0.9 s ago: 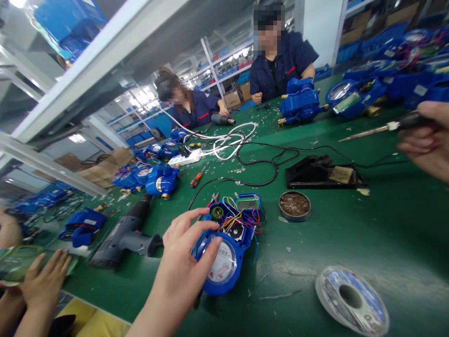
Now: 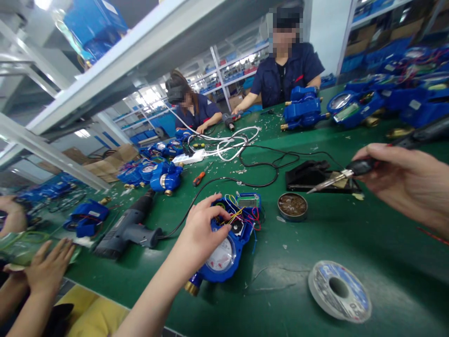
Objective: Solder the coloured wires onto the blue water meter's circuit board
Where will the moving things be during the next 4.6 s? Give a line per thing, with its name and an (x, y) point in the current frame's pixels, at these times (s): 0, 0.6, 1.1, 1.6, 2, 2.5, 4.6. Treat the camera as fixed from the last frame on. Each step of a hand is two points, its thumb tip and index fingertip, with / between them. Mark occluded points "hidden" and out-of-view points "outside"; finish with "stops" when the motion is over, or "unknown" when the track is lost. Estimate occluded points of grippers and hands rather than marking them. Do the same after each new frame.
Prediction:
black and red soldering iron: (375, 161) (370, 168) (372, 183) (374, 187) (370, 189) (373, 186) hidden
left hand: (225, 225)/(230, 222) (229, 219)/(234, 219) (322, 228)/(299, 192) (311, 216)/(306, 193) (307, 214)/(305, 195) (274, 199)/(296, 211) unknown
right hand: (361, 149)/(363, 157) (355, 153)/(355, 168) (326, 198)/(326, 203) (331, 200)/(330, 206) (335, 201)/(333, 207) (340, 196)/(335, 202) unknown

